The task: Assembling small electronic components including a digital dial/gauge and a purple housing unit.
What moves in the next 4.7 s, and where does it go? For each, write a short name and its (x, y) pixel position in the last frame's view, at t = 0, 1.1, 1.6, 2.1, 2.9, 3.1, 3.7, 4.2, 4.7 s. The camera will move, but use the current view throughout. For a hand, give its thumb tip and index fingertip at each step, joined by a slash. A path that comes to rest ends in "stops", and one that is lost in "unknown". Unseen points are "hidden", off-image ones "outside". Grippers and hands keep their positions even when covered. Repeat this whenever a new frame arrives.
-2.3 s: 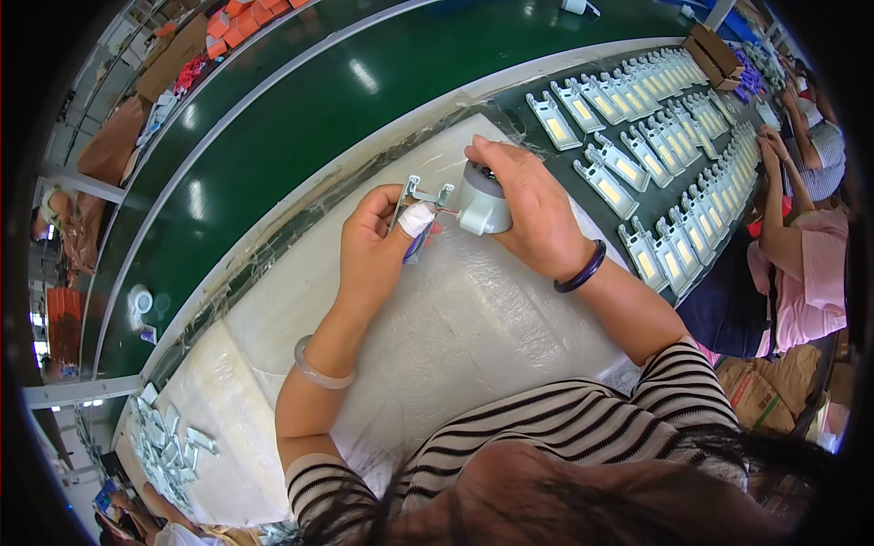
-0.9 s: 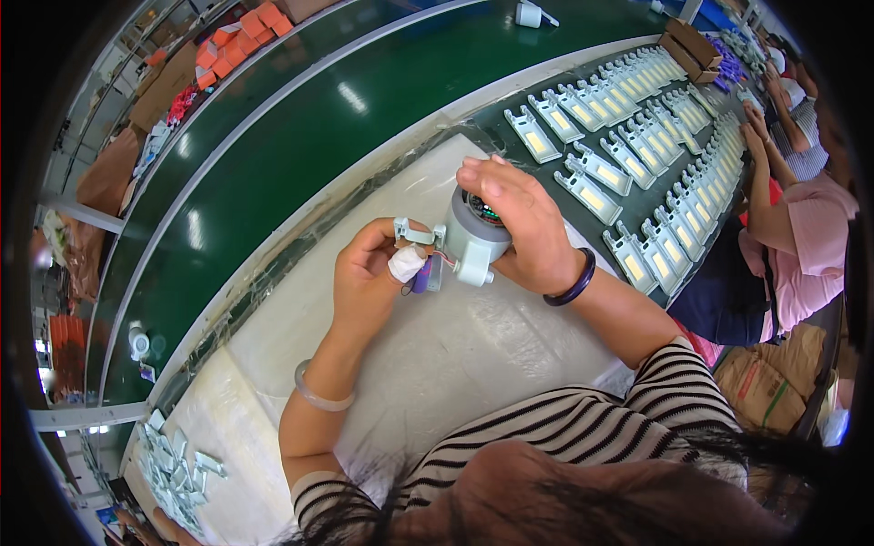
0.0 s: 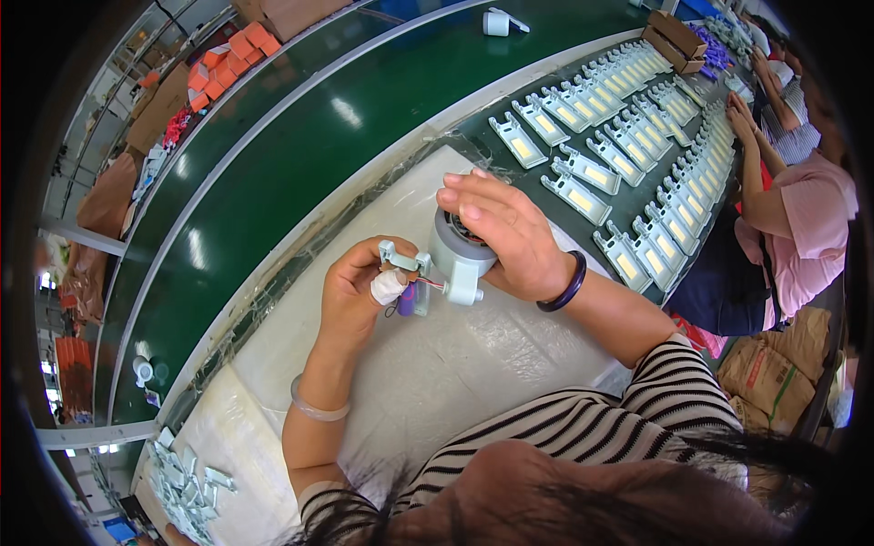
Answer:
mint handheld fan assembly with purple battery: (440, 266) (230, 222) (218, 233) (195, 272) stops
mint handheld fan assembly with purple battery: (503, 23) (503, 23) (461, 40) (470, 49) (330, 191) (291, 323) (304, 386) (319, 340) (342, 315)
left hand: (409, 279)/(409, 254) (232, 229)/(231, 220) (244, 253)/(235, 240) (254, 244)/(249, 230) (343, 214)/(290, 184) (382, 224)/(349, 175) (411, 260)/(412, 214) (417, 269)/(433, 245) (410, 250)/(430, 235)
right hand: (465, 239)/(450, 207) (464, 142)/(448, 99) (446, 56)/(445, 27) (469, 45)/(476, 41) (380, 122)/(358, 118) (383, 185)/(354, 176) (453, 275)/(431, 254) (467, 292)/(450, 283) (484, 263)/(473, 260)

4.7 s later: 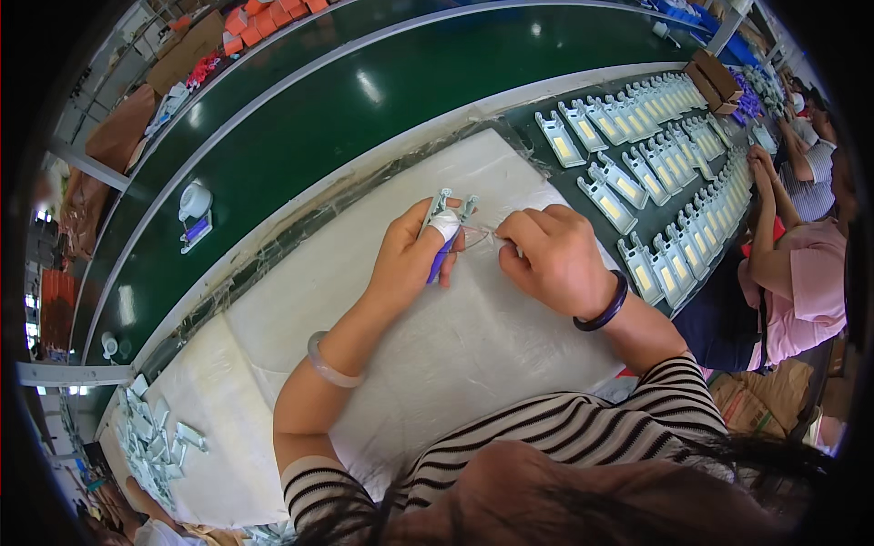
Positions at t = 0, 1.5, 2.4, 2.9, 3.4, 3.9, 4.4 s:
mint handheld fan assembly with purple battery: (452, 236) (454, 250) (457, 252) (458, 250) (458, 252) (455, 238) (472, 203)
left hand: (446, 217)/(464, 208) (463, 251)/(468, 213) (472, 262)/(474, 222) (485, 251)/(482, 219) (483, 250)/(482, 223) (442, 215)/(456, 196) (434, 204)/(434, 194)
right hand: (516, 245)/(509, 239) (502, 241)/(491, 235) (501, 245)/(489, 237) (501, 245)/(493, 235) (499, 250)/(491, 238) (485, 248)/(486, 196) (499, 217)/(504, 146)

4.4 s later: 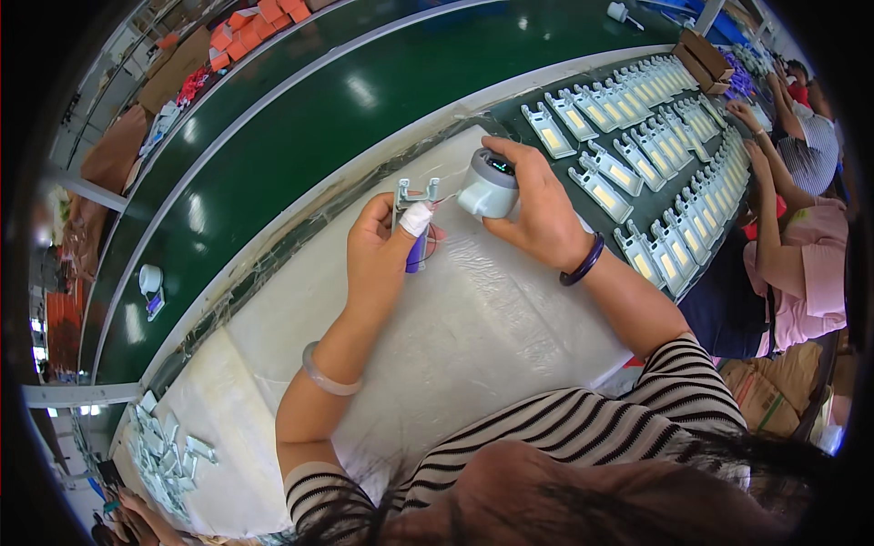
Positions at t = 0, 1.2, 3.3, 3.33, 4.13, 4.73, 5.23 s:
mint handheld fan assembly with purple battery: (455, 205) (460, 214) (457, 212) (457, 211) (269, 175) (237, 183) (237, 183)
left hand: (423, 207)/(424, 196) (421, 209)/(423, 209) (427, 213)/(426, 212) (426, 212)/(425, 212) (239, 201)/(254, 193) (363, 193)/(378, 192) (408, 236)/(407, 185)
right hand: (492, 215)/(491, 143) (491, 220)/(485, 143) (486, 228)/(482, 146) (486, 228)/(481, 146) (484, 236)/(477, 166) (492, 234)/(481, 167) (593, 74)/(594, 56)

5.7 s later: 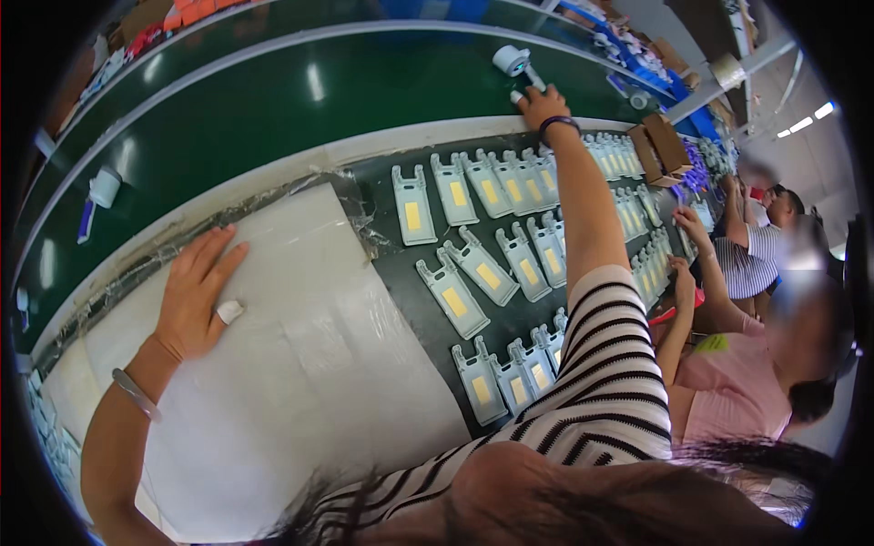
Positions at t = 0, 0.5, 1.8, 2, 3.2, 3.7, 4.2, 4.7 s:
mint handheld fan assembly with purple battery: (519, 66) (505, 68) hidden (78, 462) (200, 404) (239, 385) (235, 379) (227, 402)
left hand: (239, 302)/(241, 245) (239, 303)/(237, 246) (235, 288)/(238, 264) (260, 307)/(278, 292) (204, 403)/(209, 364) (202, 321)/(245, 310) (219, 351)/(251, 331) (232, 367)/(259, 335)
right hand: (514, 97)/(527, 88) (521, 86)/(531, 82) (368, 181)/(373, 178) (306, 317)/(311, 310) (267, 426)/(274, 427) (285, 392)/(270, 361) (286, 410)/(255, 391) (301, 383)/(263, 367)

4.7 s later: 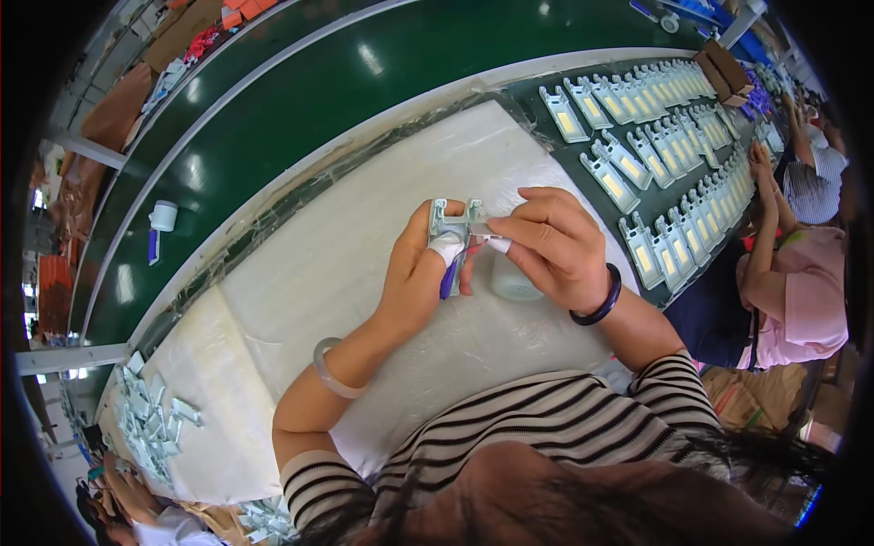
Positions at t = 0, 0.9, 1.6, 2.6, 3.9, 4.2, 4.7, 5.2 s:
mint handheld fan assembly with purple battery: (471, 250) (475, 247) (480, 248) (479, 249) (483, 253) (482, 255) (469, 226) (466, 220)
left hand: (448, 240)/(468, 213) (473, 264)/(479, 221) (478, 272)/(484, 229) (494, 264)/(485, 225) (497, 261)/(490, 221) (488, 256)/(488, 227) (452, 216)/(452, 201) (442, 210)/(443, 201)
right hand: (516, 247)/(498, 220) (505, 251)/(498, 244) (507, 252)/(498, 248) (508, 250)/(499, 246) (508, 257)/(494, 247) (506, 255)/(499, 250) (489, 262)/(480, 190) (494, 243)/(497, 174)

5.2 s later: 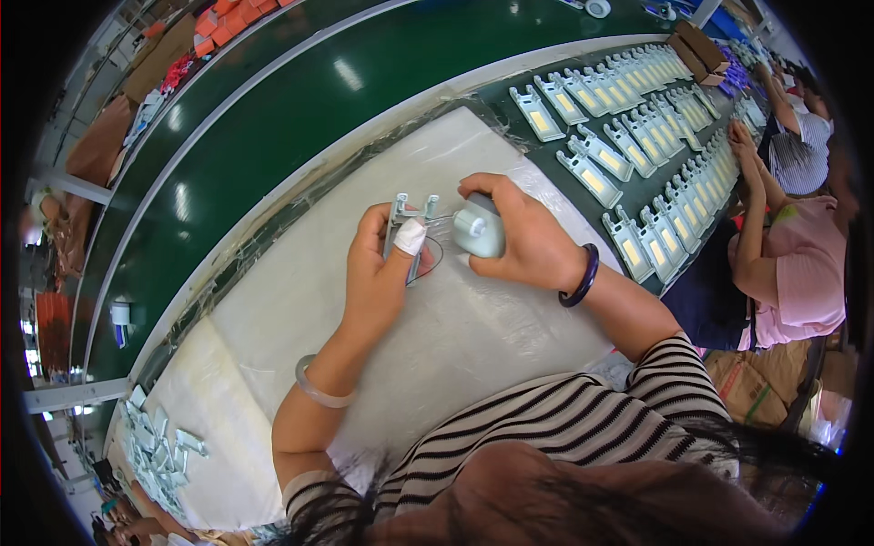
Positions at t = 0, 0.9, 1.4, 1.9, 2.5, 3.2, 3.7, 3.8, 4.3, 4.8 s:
mint handheld fan assembly with purple battery: (444, 232) (445, 232) (445, 224) (439, 223) (442, 224) (458, 207) (442, 215) stops
left hand: (417, 225)/(418, 216) (424, 228)/(419, 217) (419, 226)/(415, 213) (413, 220)/(412, 212) (406, 221)/(407, 211) (431, 209)/(425, 204) (405, 216)/(412, 207) stops
right hand: (475, 253)/(471, 182) (479, 251)/(466, 180) (483, 239)/(473, 151) (478, 234)/(473, 159) (484, 237)/(477, 172) (495, 225)/(488, 164) (482, 222)/(479, 159) (484, 223)/(478, 160) (482, 229)/(476, 165) (479, 228)/(474, 165)

